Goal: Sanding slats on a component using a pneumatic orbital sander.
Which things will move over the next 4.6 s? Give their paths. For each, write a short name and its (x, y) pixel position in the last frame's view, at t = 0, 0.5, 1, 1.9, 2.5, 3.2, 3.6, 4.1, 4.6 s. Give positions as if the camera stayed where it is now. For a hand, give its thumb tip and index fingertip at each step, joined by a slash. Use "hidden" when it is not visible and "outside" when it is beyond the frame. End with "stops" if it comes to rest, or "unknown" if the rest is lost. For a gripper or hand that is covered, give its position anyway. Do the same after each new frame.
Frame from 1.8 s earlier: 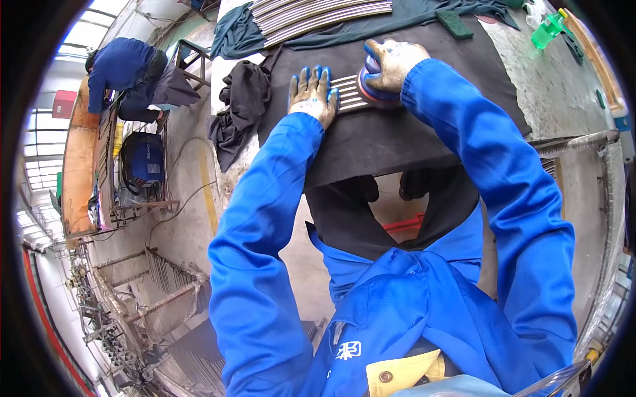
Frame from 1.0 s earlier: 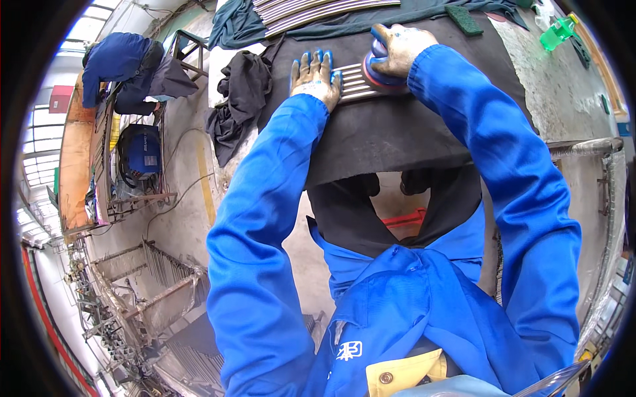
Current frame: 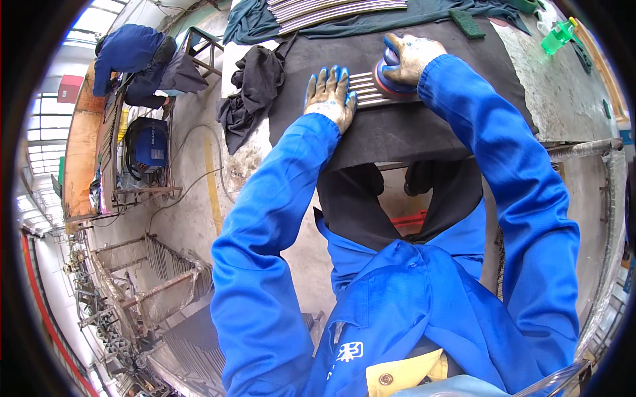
blue and red pneumatic orbital sander: (395, 73) (398, 74) (397, 70) (409, 69) (410, 68) (413, 60) (416, 74) (413, 69) (415, 56)
bundle of metal rods: (386, 87) (387, 88) hidden hidden (379, 80) (380, 82) (381, 83) (383, 82) (382, 74)
right hand: (387, 68)/(391, 39) (392, 71)/(393, 39) (391, 68)/(393, 36) (394, 69)/(395, 38) (405, 64)/(407, 33) (403, 61)/(406, 31) (408, 68)/(410, 37) (408, 63)/(409, 33) (414, 61)/(412, 31)

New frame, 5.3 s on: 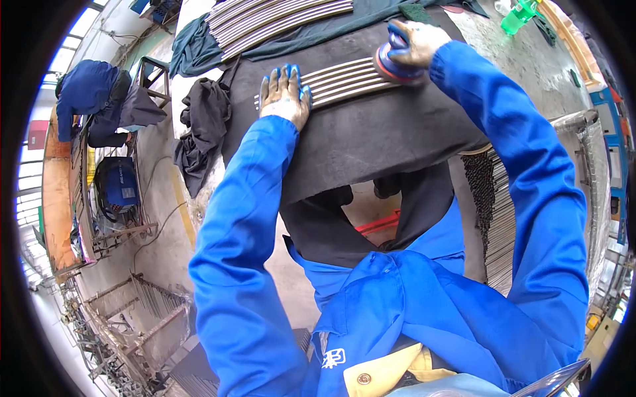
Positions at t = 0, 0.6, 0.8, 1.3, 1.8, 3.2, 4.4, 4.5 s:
blue and red pneumatic orbital sander: (399, 58) (435, 66) (461, 83) (468, 93) (482, 102) (375, 68) (333, 96) (331, 95)
bundle of metal rods: (336, 83) (344, 90) (343, 90) (346, 92) (347, 94) (337, 96) stops
left hand: (309, 97)/(295, 72) (321, 113)/(307, 81) (322, 116)/(309, 78) (323, 121)/(314, 82) (261, 113)/(256, 100) (295, 103)/(278, 84) (298, 116)/(284, 93) (297, 115)/(284, 92)
right hand: (398, 61)/(395, 29) (434, 66)/(434, 37) (463, 88)/(468, 56) (474, 100)/(480, 73) (486, 107)/(494, 83) (371, 66)/(372, 36) (321, 97)/(320, 60) (320, 97)/(319, 60)

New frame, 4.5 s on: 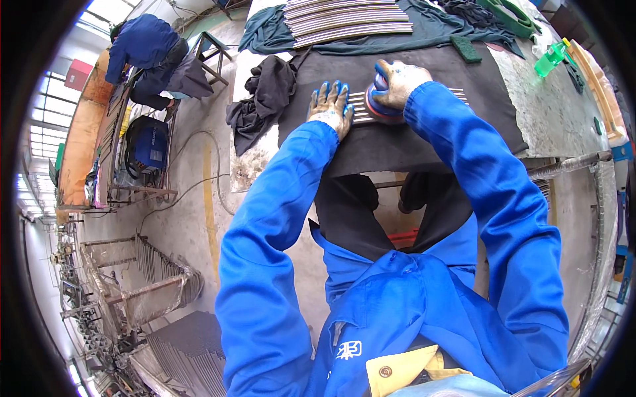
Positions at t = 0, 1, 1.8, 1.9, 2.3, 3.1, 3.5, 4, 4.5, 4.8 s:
blue and red pneumatic orbital sander: (385, 96) (379, 91) (375, 85) (375, 85) (373, 83) (379, 92) (378, 96) (379, 99) (377, 98) (379, 93)
left hand: (350, 110)/(342, 88) (345, 93)/(340, 75) unknown
right hand: (376, 95)/(379, 66) (373, 88)/(375, 59) (366, 83)/(370, 54) (366, 82)/(371, 53) (366, 80)/(370, 52) (373, 91)/(376, 61) stops

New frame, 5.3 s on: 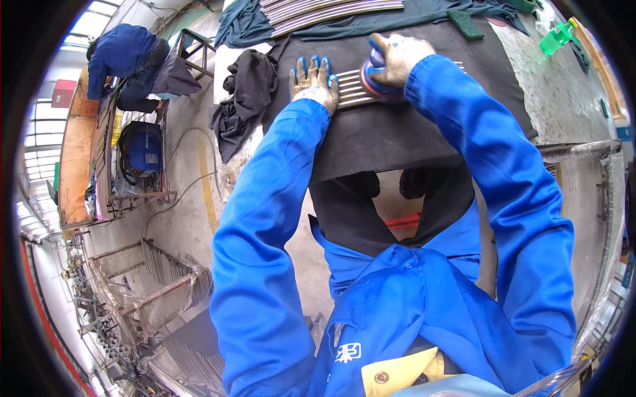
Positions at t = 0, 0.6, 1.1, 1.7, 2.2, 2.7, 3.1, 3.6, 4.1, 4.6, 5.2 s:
blue and red pneumatic orbital sander: (382, 74) (368, 86) (378, 86) (371, 96) (415, 73) (398, 82) (406, 83) (416, 84) (442, 65) (471, 81) (492, 55)
bundle of metal rods: (379, 84) hidden hidden (380, 86) (375, 88) (372, 95) (373, 92) (377, 88) (382, 84) (388, 83) (394, 83)
right hand: (375, 72)/(376, 39) (364, 86)/(362, 50) (371, 84)/(371, 50) (376, 92)/(372, 57) (409, 67)/(413, 36) (394, 79)/(393, 46) unknown

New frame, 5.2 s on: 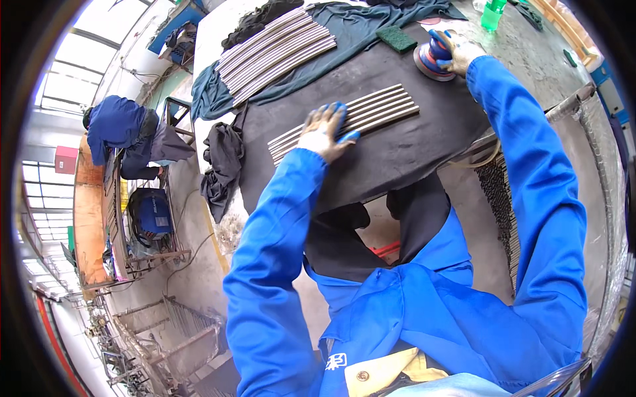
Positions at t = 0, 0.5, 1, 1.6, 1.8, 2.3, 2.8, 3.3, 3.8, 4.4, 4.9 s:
bundle of metal rods: (344, 121) (346, 121) (345, 125) (316, 63) (269, 99) (328, 132) (334, 130) (340, 145) (333, 131) (345, 134) (343, 135)
left hand: (348, 134)/(337, 107) (368, 130)/(362, 99) (362, 126)/(362, 106) (345, 89)/(334, 68) (280, 102)/(277, 89) (307, 163)/(283, 132) (302, 145)/(288, 119) (307, 157)/(297, 130) (306, 164)/(291, 131) (270, 149)/(271, 136) (263, 151)/(267, 140)
right hand: (445, 59)/(434, 31) (445, 132)/(438, 113) (445, 131)/(441, 109) (360, 135)/(356, 94) (337, 128)/(330, 105) (372, 135)/(357, 110) (372, 125)/(363, 93) (378, 135)/(363, 104) (380, 133)/(366, 102) (404, 79)/(394, 75) (401, 79)/(386, 76)

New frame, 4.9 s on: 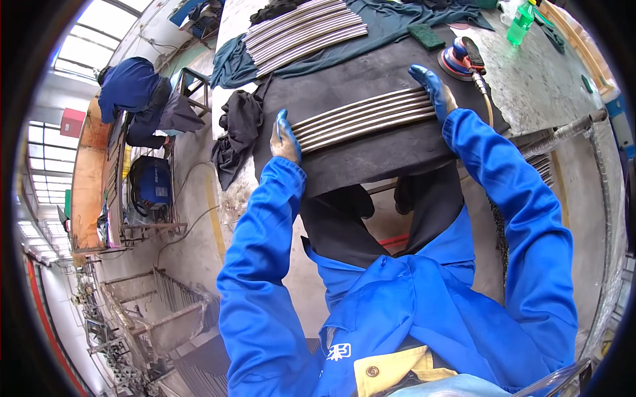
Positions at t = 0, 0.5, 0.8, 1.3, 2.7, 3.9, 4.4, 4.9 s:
blue and red pneumatic orbital sander: (461, 60) (461, 60) (461, 60) (459, 56) (413, 92) (419, 97) (416, 98) (412, 94)
left hand: (281, 123)/(286, 114) (307, 145)/(296, 120) (303, 145)/(285, 121) (309, 133)/(287, 114) unknown
right hand: (426, 73)/(411, 69) (426, 113)/(409, 83) (429, 109)/(410, 76) (455, 51)/(468, 37) (413, 92)/(407, 62) (417, 98)/(414, 67) (413, 98)/(410, 67) (408, 94)/(406, 62)

